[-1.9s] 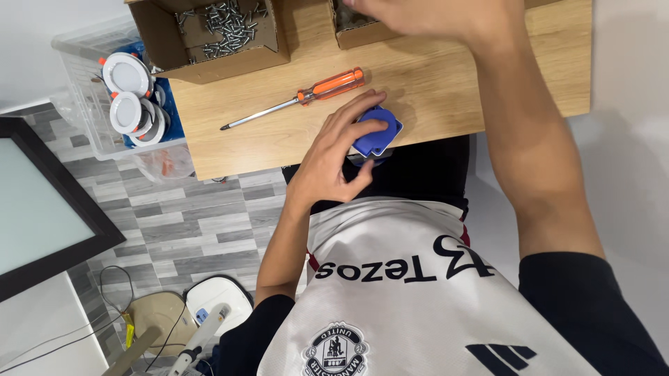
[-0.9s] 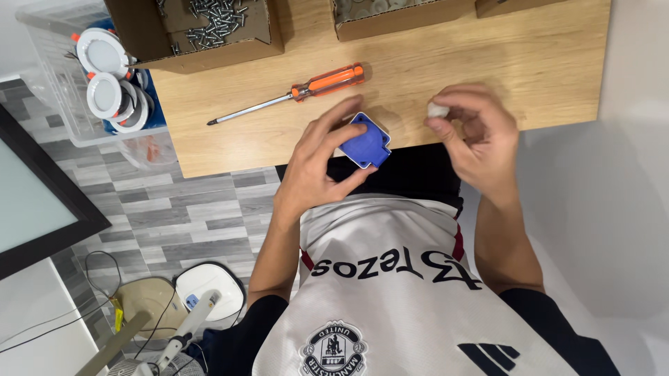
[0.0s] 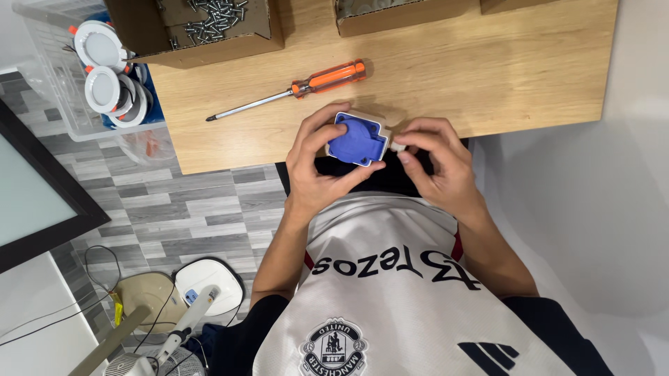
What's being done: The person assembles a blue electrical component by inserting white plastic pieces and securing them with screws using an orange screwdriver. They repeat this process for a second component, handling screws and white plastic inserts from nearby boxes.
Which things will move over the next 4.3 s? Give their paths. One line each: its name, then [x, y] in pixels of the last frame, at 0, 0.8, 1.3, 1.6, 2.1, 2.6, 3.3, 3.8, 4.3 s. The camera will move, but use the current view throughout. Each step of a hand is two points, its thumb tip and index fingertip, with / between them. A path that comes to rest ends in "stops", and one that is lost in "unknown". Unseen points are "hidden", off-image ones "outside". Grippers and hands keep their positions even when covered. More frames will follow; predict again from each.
blue and white electrical socket: [359, 140] [361, 149] [364, 159] [371, 164] [342, 161] [359, 170] [336, 174] [329, 179] [346, 148]
white plastic insert: [398, 145] [396, 153] [399, 149] [392, 153] [378, 162] hidden hidden hidden hidden
orange-handled screwdriver: [296, 90] [296, 90] [296, 90] [296, 90] [296, 90] [296, 90] [296, 90] [291, 91] [340, 38]
left hand: [384, 162]/[345, 126] [389, 171]/[346, 137] [390, 178]/[348, 156] [387, 180]/[360, 167] [372, 184]/[327, 152] [381, 188]/[356, 166] [361, 188]/[332, 171] [360, 190]/[327, 166] [382, 171]/[338, 135]
right hand: [402, 150]/[398, 133] [396, 153]/[396, 147] [398, 155]/[399, 139] [411, 153]/[398, 146] [395, 166]/[397, 141] [385, 179]/[398, 158] [377, 109]/[379, 84] [326, 91]/[312, 73] [424, 52]/[451, 12]

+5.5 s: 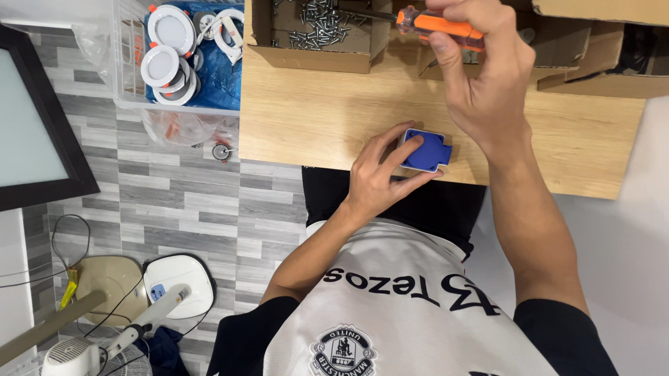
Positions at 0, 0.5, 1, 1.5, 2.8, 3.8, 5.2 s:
blue and white electrical socket: [425, 151] [426, 152] [427, 152] [427, 154] [427, 154] [427, 154] [439, 153]
orange-handled screwdriver: [402, 19] [405, 20] [437, 39] [529, 132] [510, 166] [597, 170] [541, 119]
small silver screw: hidden hidden hidden [382, 79] [363, 138] [409, 162] [480, 141]
left hand: [440, 170]/[419, 140] [442, 171]/[419, 140] [441, 179]/[419, 139] [366, 129]/[344, 110] [363, 143]/[358, 130] [426, 178]/[413, 125] [448, 178]/[434, 135]
right hand: [439, 32]/[451, 14] [439, 30]/[449, 14] [489, 65]/[508, 46] [615, 169]/[640, 154] [598, 185]/[604, 173] [660, 186]/[649, 168] [495, 125]/[588, 69]

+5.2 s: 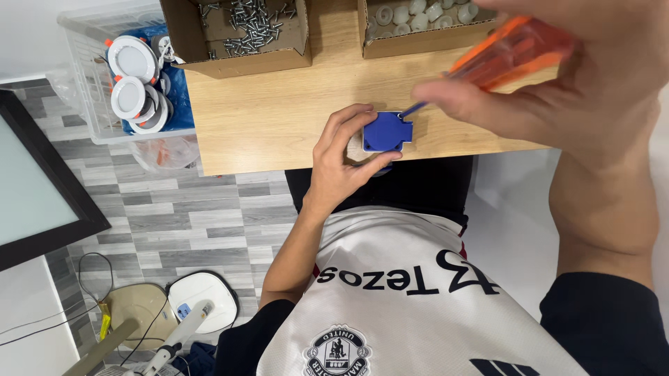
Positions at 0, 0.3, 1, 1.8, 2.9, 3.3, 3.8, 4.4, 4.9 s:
orange-handled screwdriver: [450, 81] [445, 89] [449, 85] [441, 102] [435, 100] [433, 98] [427, 102] [429, 97] [427, 107]
right hand: [411, 96]/[488, 16] [474, 85]/[498, 43] [407, 102]/[504, 22] [412, 123]/[475, 41] [472, 104]/[463, 18] [423, 117]/[459, 23] [440, 113]/[452, 36] [439, 104]/[455, 19] [471, 107]/[439, 53]

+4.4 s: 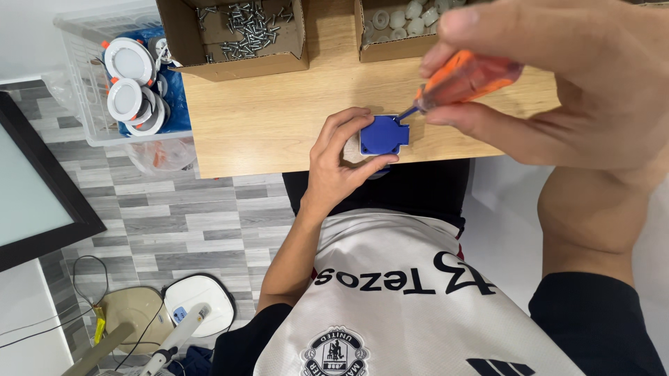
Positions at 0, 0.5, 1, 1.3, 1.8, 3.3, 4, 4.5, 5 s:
orange-handled screwdriver: [423, 101] [422, 111] [419, 107] [418, 109] [419, 107] [427, 125] [413, 114] [427, 115] [367, 25]
small silver screw: [396, 120] [397, 121] [398, 119] [398, 118] [398, 119] hidden [392, 118] [382, 124] [389, 120]
right hand: [433, 108]/[449, 25] [465, 111]/[433, 58] [451, 107]/[435, 54] [439, 110]/[443, 47] [461, 99]/[438, 56] [479, 110]/[448, 104] [427, 117]/[469, 62] [440, 131]/[450, 102] [435, 19]/outside

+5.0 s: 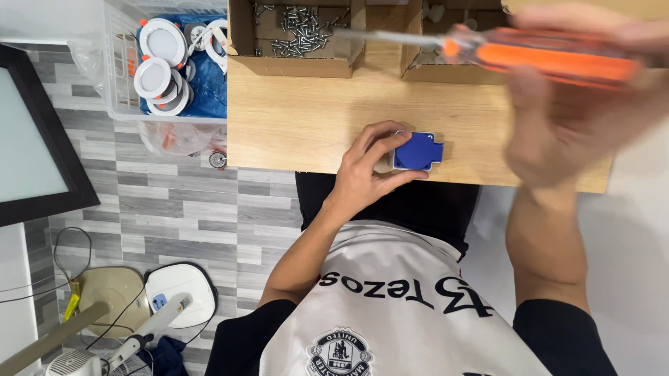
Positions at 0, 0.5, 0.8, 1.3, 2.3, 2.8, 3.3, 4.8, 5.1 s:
orange-handled screwdriver: [450, 46] [373, 20] [373, 22] [450, 50] [488, 176] [495, 179] [498, 179] [579, 200] [589, 194]
small silver screw: hidden hidden hidden [322, 30] [359, 168] [357, 173] [362, 174] [405, 185] [428, 179]
left hand: [426, 176]/[408, 136] [425, 176]/[408, 136] [425, 177]/[408, 136] [425, 179]/[409, 135] [373, 168]/[369, 161] [368, 173]/[364, 169] [374, 179]/[371, 173] [402, 186]/[400, 151] [409, 176]/[411, 135]
right hand: [519, 51]/[553, 31] [402, 30]/[426, 7] [403, 32]/[427, 11] [509, 70]/[550, 55] [552, 188]/[581, 174] [559, 189]/[585, 177] [562, 190]/[587, 175] outside/[638, 198] outside/[650, 187]

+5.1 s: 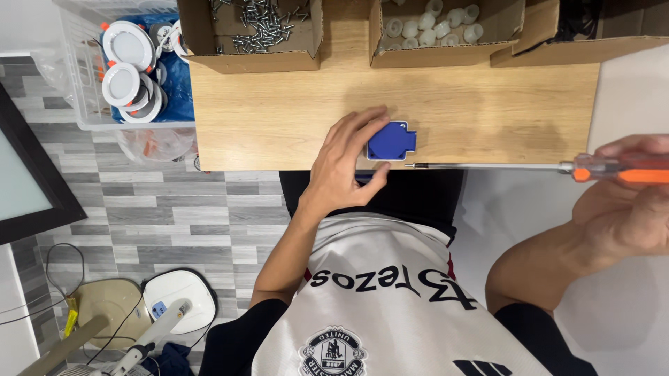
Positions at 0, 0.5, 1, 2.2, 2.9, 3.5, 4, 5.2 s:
orange-handled screwdriver: [571, 168] [536, 149] [506, 141] [481, 135] [481, 143] [482, 144] [470, 145] [469, 150]
small silver screw: [410, 165] [413, 155] [418, 149] [421, 143] stops
left hand: [389, 164]/[386, 121] [392, 166]/[386, 122] [403, 170]/[391, 118] [410, 173]/[395, 118] stops
right hand: outside/[631, 156] [645, 172]/[597, 136] [581, 150]/[574, 124] [513, 149]/[506, 84] [524, 159]/[574, 104] [530, 164]/[601, 114] [488, 165]/[530, 144] [505, 173]/[524, 152]

